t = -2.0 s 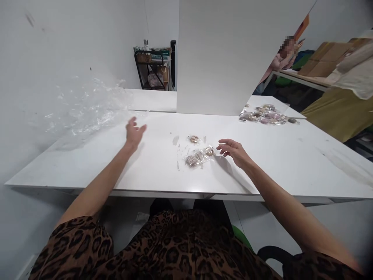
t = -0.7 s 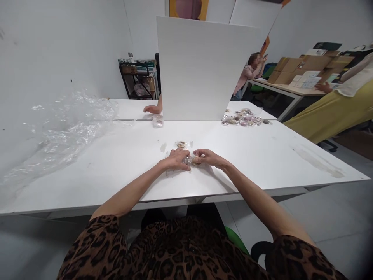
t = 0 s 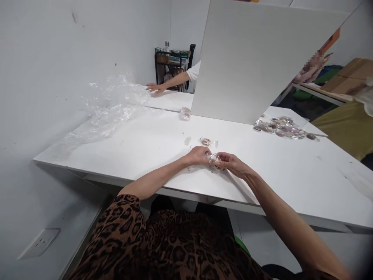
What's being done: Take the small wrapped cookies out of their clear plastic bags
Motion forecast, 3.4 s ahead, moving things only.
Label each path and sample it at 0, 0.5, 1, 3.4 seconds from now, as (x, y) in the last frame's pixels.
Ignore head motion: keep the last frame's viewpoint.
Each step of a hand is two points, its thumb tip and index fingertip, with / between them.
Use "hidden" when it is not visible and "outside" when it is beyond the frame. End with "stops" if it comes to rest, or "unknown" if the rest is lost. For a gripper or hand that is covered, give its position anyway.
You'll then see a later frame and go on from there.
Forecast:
bunch of wrapped brownish cookies: (210, 157) (193, 142) (189, 139) hidden
small wrapped golden cookie: (219, 163) (206, 141) (201, 144) hidden
left hand: (212, 165)/(211, 158) (198, 133)/(195, 135) (188, 128)/(185, 131) (225, 143)/(223, 144)
right hand: (215, 164)/(214, 159) (208, 140)/(213, 139) (198, 142)/(204, 140) unknown

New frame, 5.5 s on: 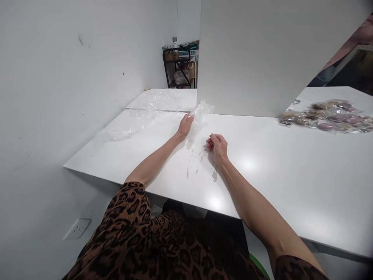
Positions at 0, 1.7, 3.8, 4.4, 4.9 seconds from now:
clear plastic bag: hidden (200, 142) (189, 154) (202, 139) (237, 77)
small wrapped pink cookie: hidden hidden (184, 149) (204, 155) (207, 162)

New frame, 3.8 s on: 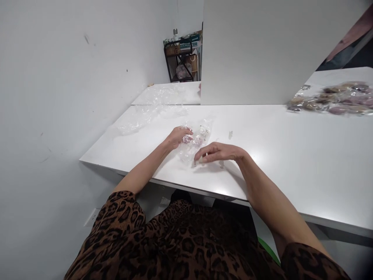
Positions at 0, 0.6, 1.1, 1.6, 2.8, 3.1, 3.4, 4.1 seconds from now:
clear plastic bag: (195, 142) (210, 124) (244, 56) (237, 39) (164, 94) hidden hidden hidden
clear plastic bag: hidden hidden (195, 104) (195, 104) (195, 104) (195, 104) (196, 104) (212, 119)
small wrapped pink cookie: (189, 140) (210, 143) (213, 150) stops
left hand: (194, 134)/(191, 132) (203, 88)/(206, 88) outside outside unknown

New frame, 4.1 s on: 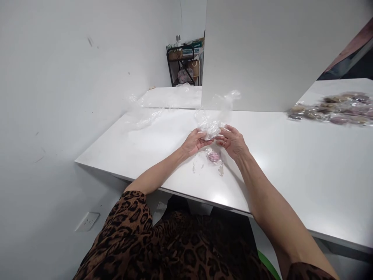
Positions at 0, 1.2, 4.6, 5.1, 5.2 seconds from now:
clear plastic bag: (212, 124) (193, 137) (171, 97) (153, 110) (154, 110)
small wrapped cream cookie: (221, 142) (221, 142) (221, 142) (230, 141) (233, 140)
left hand: (209, 133)/(204, 130) (184, 123)/(191, 122) (156, 103)/(158, 103) (153, 116)/(154, 115) (154, 116)/(155, 116)
right hand: (218, 129)/(224, 127) (210, 153)/(202, 151) (229, 126)/(230, 126) (222, 144)/(228, 140) (225, 143)/(236, 142)

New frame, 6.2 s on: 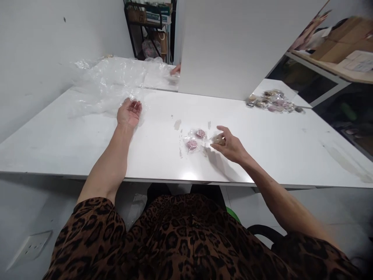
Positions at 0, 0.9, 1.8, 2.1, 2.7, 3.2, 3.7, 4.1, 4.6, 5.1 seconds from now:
clear plastic bag: (129, 92) (136, 95) (139, 97) (139, 96) (139, 92) (143, 95) (182, 123) (165, 99) (103, 61) hidden
clear plastic bag: hidden (168, 92) (168, 92) (168, 92) (168, 92) (168, 92) (168, 92) (168, 92) (168, 92) (175, 96)
small wrapped pink cookie: (200, 134) (200, 134) (197, 137) (191, 141) (243, 134) hidden hidden hidden hidden hidden
small wrapped pink cookie: (192, 145) (192, 145) (191, 145) (190, 145) (241, 135) hidden hidden hidden hidden hidden
bunch of wrapped dark cookies: hidden (168, 92) (168, 92) (168, 92) (168, 92) (168, 92) (168, 92) (168, 92) (168, 92) (176, 97)
left hand: (129, 96)/(130, 98) (136, 99)/(134, 98) (129, 94)/(133, 97) (130, 94)/(133, 98) (137, 97)/(134, 98) (144, 99)/(141, 101) (184, 134)/(177, 138) (163, 107)/(156, 111) (152, 75)/(142, 71) (178, 99)/(175, 95)
right hand: (211, 144)/(215, 128) (251, 100)/(255, 104) (191, 141)/(198, 142) (186, 150)/(186, 142) (235, 132)/(244, 131) (236, 115)/(242, 113) (179, 129)/(184, 130) (186, 126)/(187, 124) (182, 128)/(181, 129) (184, 126)/(183, 127)

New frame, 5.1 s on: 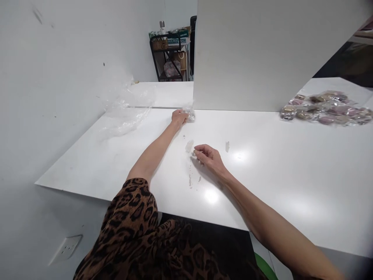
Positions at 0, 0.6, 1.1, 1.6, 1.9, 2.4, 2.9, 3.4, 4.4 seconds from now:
clear plastic bag: (188, 115) (207, 147) (198, 145) (200, 143) (212, 146) (232, 167) (230, 149) (223, 167) (222, 186)
bunch of wrapped dark cookies: (189, 116) (208, 149) (198, 147) (197, 143) (213, 149) (223, 151) (222, 156) (212, 154) (206, 156)
left hand: (192, 117)/(189, 113) (201, 137)/(198, 141) (182, 127)/(183, 134) (171, 126)/(179, 130) (183, 130)/(187, 128) (222, 229)/(239, 205) (202, 127)/(217, 135) (217, 148)/(212, 145) (194, 131)/(205, 140)
right hand: (195, 150)/(195, 150) (214, 141)/(216, 132) (221, 133)/(213, 134) (230, 130)/(229, 133) (242, 126)/(239, 130) (253, 121)/(246, 129) (258, 119)/(251, 124) (240, 126)/(237, 123) (227, 134)/(228, 136)

